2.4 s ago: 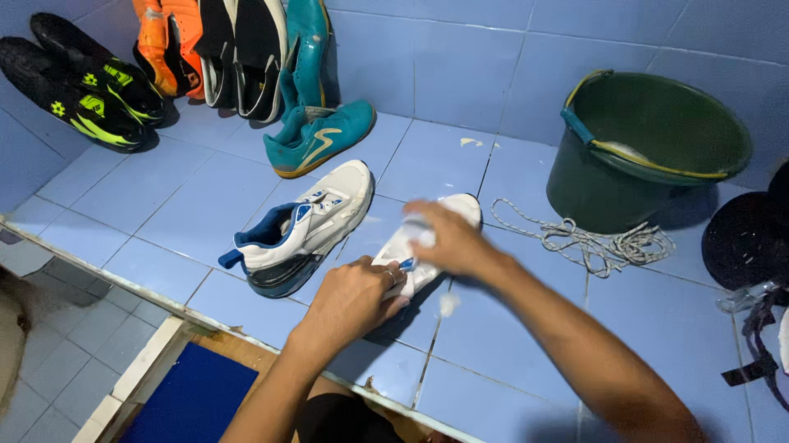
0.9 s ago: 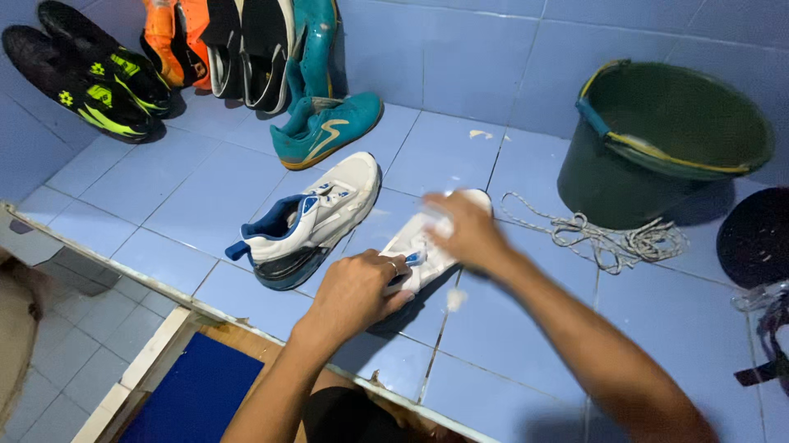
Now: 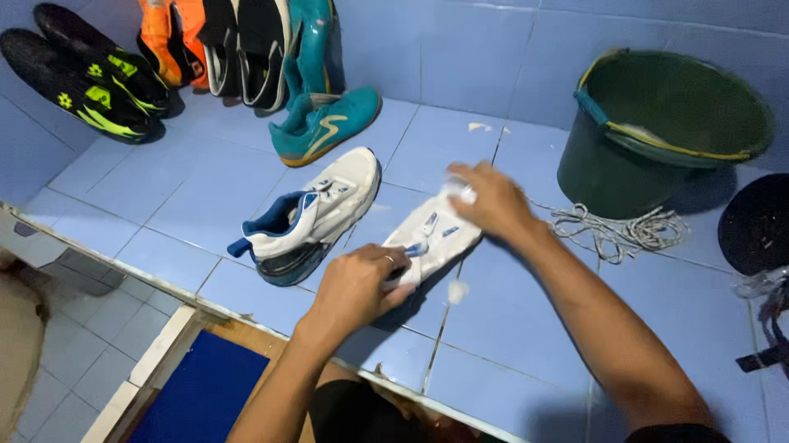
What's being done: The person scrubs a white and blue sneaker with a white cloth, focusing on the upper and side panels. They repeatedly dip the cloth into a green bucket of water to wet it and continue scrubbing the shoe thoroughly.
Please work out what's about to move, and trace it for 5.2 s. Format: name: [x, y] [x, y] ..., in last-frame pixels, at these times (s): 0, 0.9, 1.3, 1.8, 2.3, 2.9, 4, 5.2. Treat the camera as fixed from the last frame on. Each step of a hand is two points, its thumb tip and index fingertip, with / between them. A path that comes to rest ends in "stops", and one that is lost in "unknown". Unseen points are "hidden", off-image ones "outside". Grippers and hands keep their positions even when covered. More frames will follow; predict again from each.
white and blue sneaker: [419, 249] [413, 241] [408, 241] [423, 241] [418, 233] [410, 235] [427, 258] [430, 254]
white scrubbing brush: [460, 192] [489, 179] [465, 192] [470, 202] [477, 190] [475, 188] [481, 203] [467, 225]
left hand: [404, 288]/[403, 268] [384, 250]/[355, 211] [386, 245]/[355, 210] [395, 259]/[380, 240] [398, 250]/[395, 229] [394, 210]/[405, 206] [432, 235]/[437, 223] [430, 228]/[433, 232]
right hand: [453, 203]/[451, 172] [476, 188]/[485, 151] [457, 201]/[463, 171] [456, 210]/[464, 173] [463, 197]/[473, 159] [458, 198]/[467, 155] [467, 219]/[462, 174] [459, 238]/[452, 198]

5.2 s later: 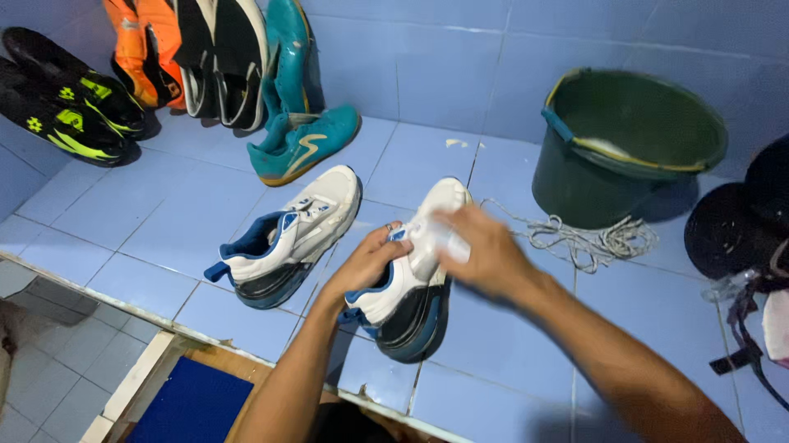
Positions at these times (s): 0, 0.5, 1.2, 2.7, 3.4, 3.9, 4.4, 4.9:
white and blue sneaker: [412, 271] [415, 271] [412, 273] [401, 283] stops
white scrubbing brush: [446, 241] [468, 206] [467, 215] [427, 268] [433, 286] [452, 273] [456, 255] [434, 252]
left hand: [410, 244]/[414, 248] [416, 244]/[422, 238] [415, 243]/[419, 233] [404, 246]/[412, 244] [395, 247]/[399, 255] [392, 246]/[398, 245] [397, 246]/[402, 239] [400, 248]/[406, 257]
right hand: [439, 253]/[431, 215] [461, 219]/[460, 183] [455, 227]/[459, 188] [417, 280]/[405, 239] [419, 301]/[414, 265] [441, 283]/[435, 247] [445, 266]/[441, 230] [430, 269]/[422, 234]

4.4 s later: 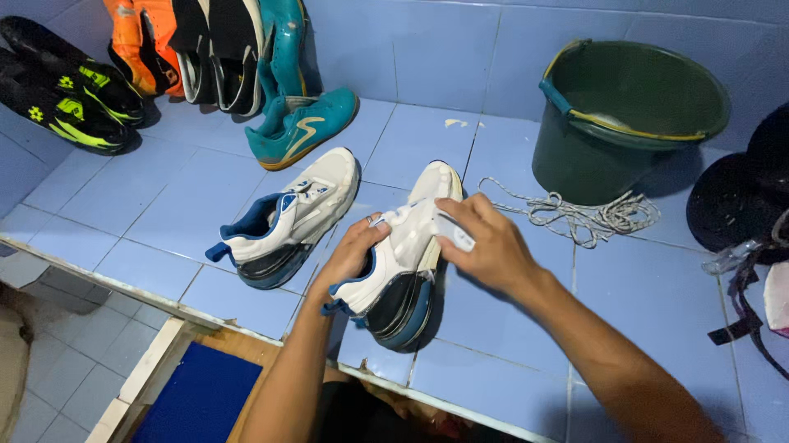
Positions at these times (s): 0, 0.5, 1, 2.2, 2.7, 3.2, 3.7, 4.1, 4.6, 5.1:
white and blue sneaker: [402, 256] [402, 260] [395, 273] [412, 243] [412, 245] [414, 249] stops
white scrubbing brush: [451, 231] [430, 228] [415, 245] [403, 287] [413, 309] [416, 314] [419, 314] [433, 287] [412, 333] [398, 340]
left hand: [394, 225]/[399, 218] [397, 226]/[403, 235] [391, 227]/[402, 237] [392, 224]/[406, 232] [390, 220]/[399, 233] [395, 223]/[404, 236] stops
right hand: [441, 243]/[436, 206] [426, 245]/[417, 210] [407, 267]/[399, 217] [392, 309]/[386, 267] [403, 328]/[394, 290] [407, 333]/[397, 298] [416, 328]/[401, 307] [436, 307]/[427, 286] [421, 366]/[404, 343] [403, 370]/[386, 351]

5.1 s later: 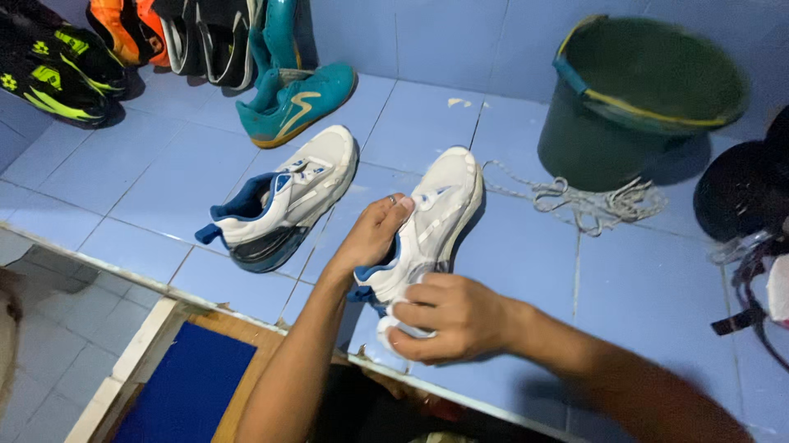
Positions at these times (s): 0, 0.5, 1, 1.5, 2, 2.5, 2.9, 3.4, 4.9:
white scrubbing brush: [403, 330] [421, 318] [434, 293] [429, 296] [437, 299] [441, 286] [412, 326] [424, 319] [443, 290]
left hand: [408, 204]/[408, 224] [411, 204]/[408, 225] [409, 205]/[406, 226] [406, 203]/[408, 226] [409, 206]/[407, 227] [408, 204]/[410, 224] [408, 201]/[408, 222] [416, 196]/[404, 220] [396, 193]/[405, 204]
right hand: [408, 362]/[390, 340] [423, 341]/[411, 333] [435, 305]/[424, 277] [434, 314]/[420, 301] [441, 314]/[427, 296] [440, 307]/[427, 284] [411, 351]/[397, 334] [412, 316]/[408, 315] [431, 307]/[423, 278]

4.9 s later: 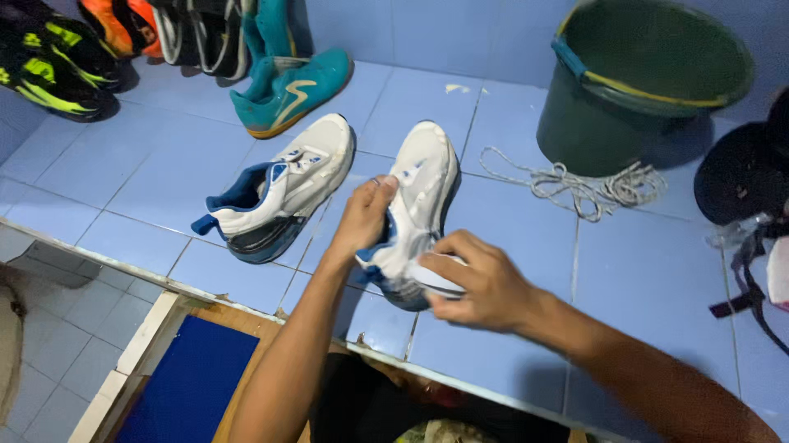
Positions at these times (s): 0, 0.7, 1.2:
white and blue sneaker: [414, 217] [396, 209] [397, 212]
white scrubbing brush: [438, 276] [422, 264] [415, 274]
left hand: [390, 180]/[400, 192] [369, 172]/[375, 196] [368, 180]/[370, 200]
right hand: [426, 293]/[417, 264] [422, 285]/[421, 245] [408, 302]/[407, 257]

